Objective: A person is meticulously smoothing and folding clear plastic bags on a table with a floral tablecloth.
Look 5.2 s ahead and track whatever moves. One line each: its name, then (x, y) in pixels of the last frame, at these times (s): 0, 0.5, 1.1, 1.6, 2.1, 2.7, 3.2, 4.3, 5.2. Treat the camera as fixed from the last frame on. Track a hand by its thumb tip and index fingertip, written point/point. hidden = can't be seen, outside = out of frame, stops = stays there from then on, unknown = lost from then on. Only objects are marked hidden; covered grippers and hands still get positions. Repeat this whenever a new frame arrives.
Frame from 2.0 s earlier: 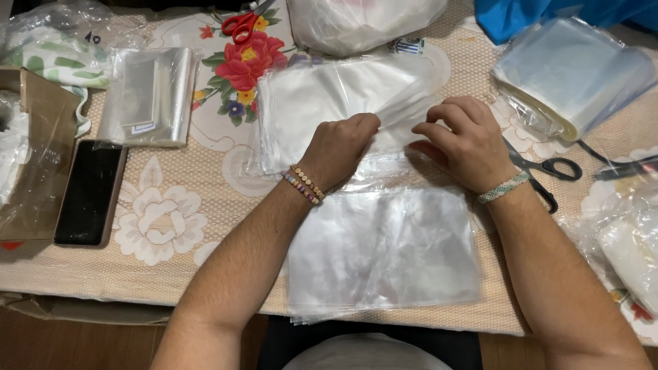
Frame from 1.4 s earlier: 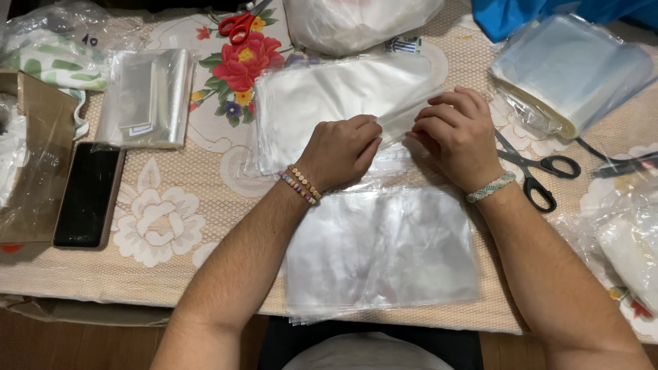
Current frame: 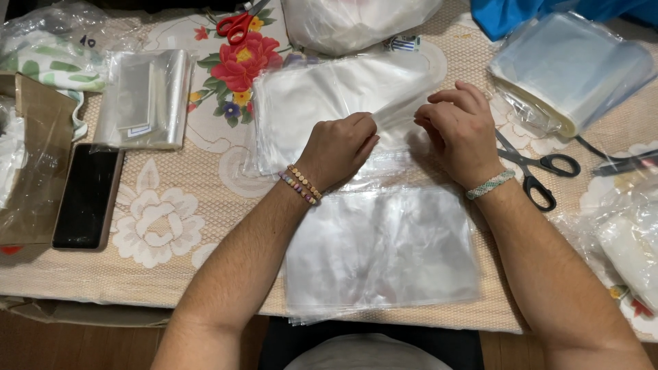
left hand: (375, 137)/(371, 137) (370, 139)/(383, 128) (383, 144)/(379, 133) (359, 129)/(378, 113) (387, 149)/(374, 138) (362, 133)/(380, 119) (374, 139)/(377, 133) stops
right hand: (416, 115)/(419, 115) (413, 143)/(421, 127) (417, 132)/(416, 131) (409, 131)/(413, 128) (407, 127)/(418, 127) (406, 132)/(410, 127) (405, 128)/(420, 126) (405, 129)/(419, 116) (409, 137)/(400, 125)

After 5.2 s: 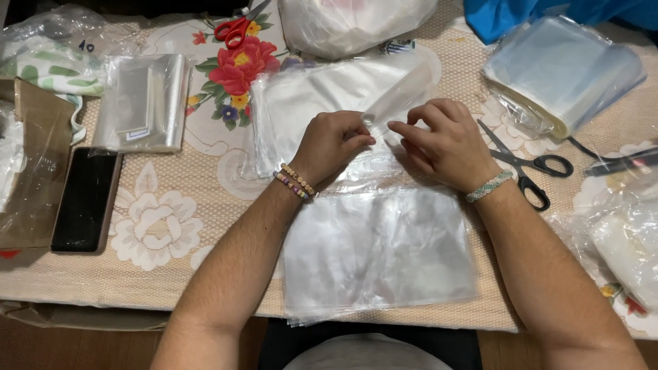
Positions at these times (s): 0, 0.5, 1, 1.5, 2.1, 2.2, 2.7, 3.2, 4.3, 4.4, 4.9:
bunch of clear plastic bags: (335, 107) (336, 106) (342, 107) (366, 110) (371, 250) (372, 249) (374, 248) (377, 254) stops
left hand: (372, 141)/(370, 137) (369, 130)/(365, 131) (352, 150)/(369, 139) (317, 92)/(265, 66) (307, 254)/(298, 208) (309, 254)/(289, 203) (312, 248)/(275, 186) (356, 173)/(362, 140) (377, 160)/(373, 121) (383, 165)/(378, 121) (371, 149)/(370, 136)
right hand: (404, 138)/(395, 126) (414, 124)/(410, 134) (414, 53)/(407, 91) (431, 116)/(426, 115) (437, 255)/(432, 237) (442, 252)/(444, 239) (441, 230)/(470, 182) (420, 113)/(435, 90) (396, 163)/(401, 111) (395, 170)/(396, 114) (422, 133)/(413, 126)

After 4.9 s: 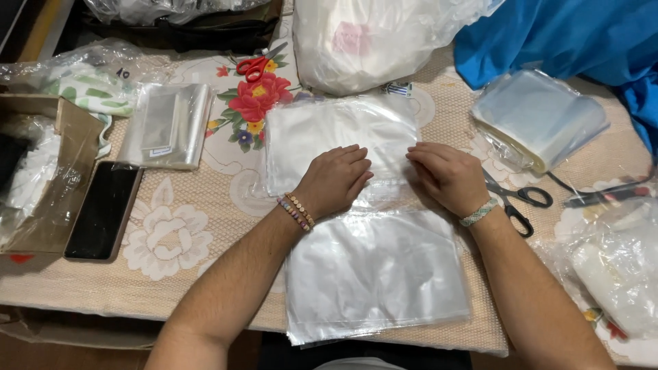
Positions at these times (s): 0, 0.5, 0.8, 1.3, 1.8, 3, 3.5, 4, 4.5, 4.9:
left hand: (371, 176)/(370, 165) (355, 157)/(367, 124) (357, 159)/(370, 125) (351, 152)/(372, 138) (363, 160)/(387, 155) (357, 171)/(366, 160) (368, 170)/(371, 159) (372, 181)/(365, 165) (364, 176)/(363, 164) (361, 161)/(393, 131)
right hand: (417, 164)/(409, 158) (387, 190)/(366, 167) (410, 173)/(414, 143) (406, 187)/(401, 152) (410, 187)/(405, 158) (396, 191)/(411, 151) (410, 188)/(408, 170) (416, 188)/(408, 169) (416, 171)/(417, 153) (401, 180)/(386, 161)

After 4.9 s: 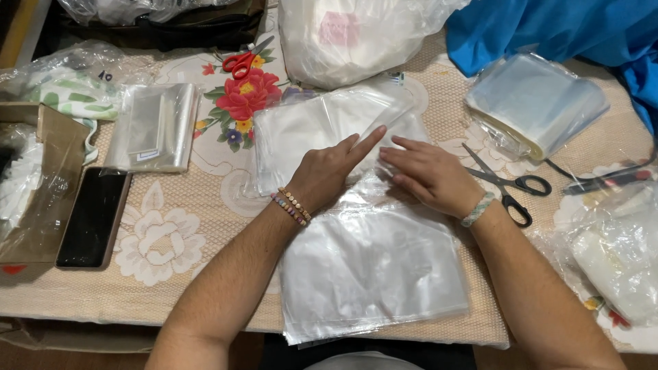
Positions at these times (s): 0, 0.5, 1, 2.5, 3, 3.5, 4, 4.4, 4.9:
left hand: (353, 158)/(383, 126) (360, 162)/(399, 142) (360, 159)/(363, 153) (353, 155)/(351, 159) (353, 156)/(371, 140) (369, 177)/(360, 165) (346, 156)/(352, 154) (343, 156)/(352, 149) (355, 159)/(360, 152)
right hand: (395, 176)/(378, 157) (416, 162)/(421, 141) (412, 178)/(405, 152) (378, 191)/(367, 160) (407, 174)/(404, 145) (410, 173)/(410, 160) (413, 161)/(411, 164) (409, 165)/(427, 133) (414, 167)/(410, 154)

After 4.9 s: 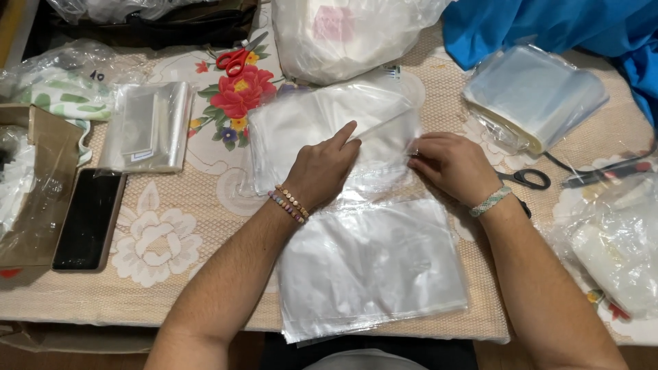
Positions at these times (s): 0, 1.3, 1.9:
left hand: (351, 156)/(356, 148) (333, 147)/(347, 124) (353, 150)/(348, 157)
right hand: (411, 162)/(407, 150) (380, 185)/(376, 144) (403, 160)/(399, 135)

